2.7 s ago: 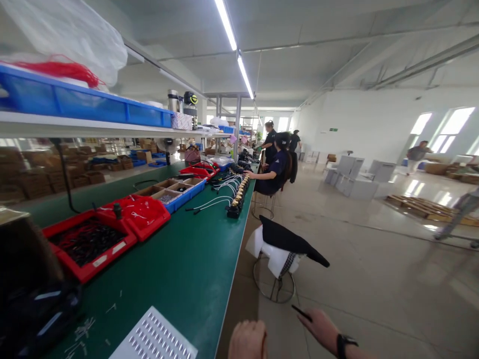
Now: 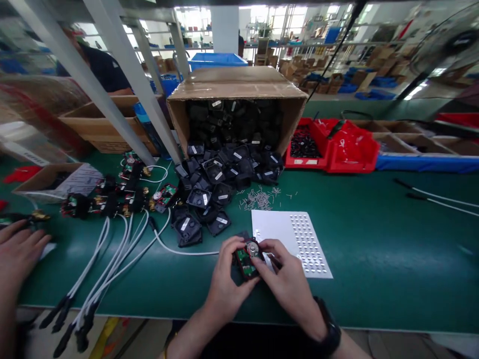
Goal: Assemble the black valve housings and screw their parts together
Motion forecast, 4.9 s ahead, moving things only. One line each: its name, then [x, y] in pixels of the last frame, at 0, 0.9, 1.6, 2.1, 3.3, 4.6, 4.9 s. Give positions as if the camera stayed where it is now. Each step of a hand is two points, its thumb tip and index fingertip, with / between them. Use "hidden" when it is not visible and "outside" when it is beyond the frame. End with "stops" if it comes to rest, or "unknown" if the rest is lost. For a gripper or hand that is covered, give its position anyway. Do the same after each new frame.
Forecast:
black valve housing with brass fitting and white cable: [249, 258] [300, 308] [303, 292] [306, 293] [299, 284] [261, 248] [261, 249]
metal tweezers: hidden [349, 270] [345, 270] [352, 269] [348, 270] [303, 253] [305, 255]
left hand: [253, 273]/[246, 249] [314, 354]/[310, 303] [319, 321]/[319, 271] [315, 320]/[317, 272] [311, 304]/[307, 276] [272, 271]/[255, 233] [273, 270]/[255, 233]
right hand: [253, 258]/[255, 247] [348, 264]/[332, 266] [329, 259]/[324, 263] [329, 258]/[326, 263] [323, 261]/[324, 264] [290, 251]/[288, 249] [288, 254]/[287, 250]

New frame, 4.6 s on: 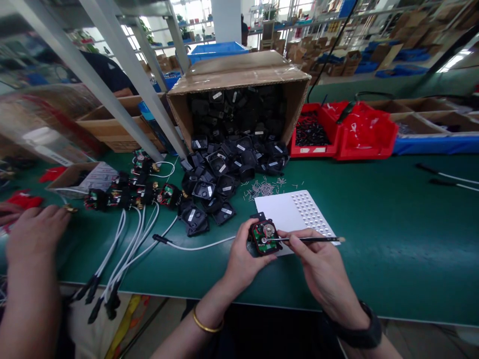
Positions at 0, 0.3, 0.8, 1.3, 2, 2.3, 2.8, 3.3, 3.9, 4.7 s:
black valve housing with brass fitting and white cable: [264, 236] [264, 237] [264, 237] [265, 235] [261, 228] [262, 231] [261, 229] [271, 241] [279, 247] [262, 239]
black plastic housing cover: hidden hidden hidden hidden hidden hidden [350, 222] [339, 227] [281, 246] [262, 236]
metal tweezers: [305, 239] [307, 242] [308, 240] [308, 240] [353, 180] [369, 201] [387, 225] hidden hidden [284, 234]
left hand: [275, 257]/[258, 221] [276, 257]/[258, 222] [276, 256]/[257, 221] [277, 255]/[255, 217] [263, 243]/[262, 230] [264, 244]/[246, 216] [264, 239]/[253, 219] [281, 257]/[264, 223] [289, 272]/[274, 226] [254, 222]/[259, 219]
right hand: [291, 238]/[291, 236] [289, 240]/[289, 237] [288, 238]/[289, 237] [288, 238]/[288, 236] [303, 189]/[296, 184] [271, 173]/[274, 168] [369, 224]/[372, 232] [342, 214]/[318, 216] [286, 239]/[276, 224] [262, 246]/[263, 233]

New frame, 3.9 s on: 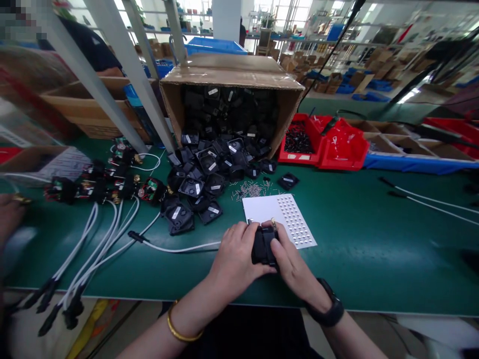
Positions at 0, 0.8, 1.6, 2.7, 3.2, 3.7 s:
black valve housing with brass fitting and white cable: [263, 246] [248, 238] [250, 227] [266, 241] stops
black plastic housing cover: [266, 245] [249, 235] [252, 225] [264, 256] hidden hidden
metal tweezers: hidden [270, 234] [274, 227] hidden hidden [295, 190]
left hand: [272, 270]/[261, 226] [242, 221]/[246, 218] [250, 244]/[244, 211] [236, 217]/[234, 195] unknown
right hand: [272, 238]/[263, 224] [248, 245]/[249, 233] [253, 236]/[254, 224] [290, 228]/[278, 224] [266, 191]/[265, 188] [286, 201]/[283, 199]

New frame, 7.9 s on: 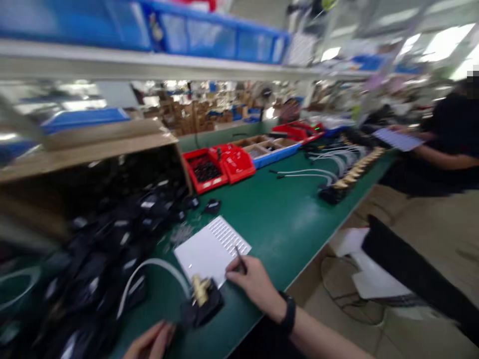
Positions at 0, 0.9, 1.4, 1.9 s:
metal tweezers: [241, 261] [226, 303] [211, 312] [230, 312]
right hand: [224, 276]/[226, 274] [227, 304]/[220, 308] [224, 314]/[217, 302] [229, 314]/[214, 290]

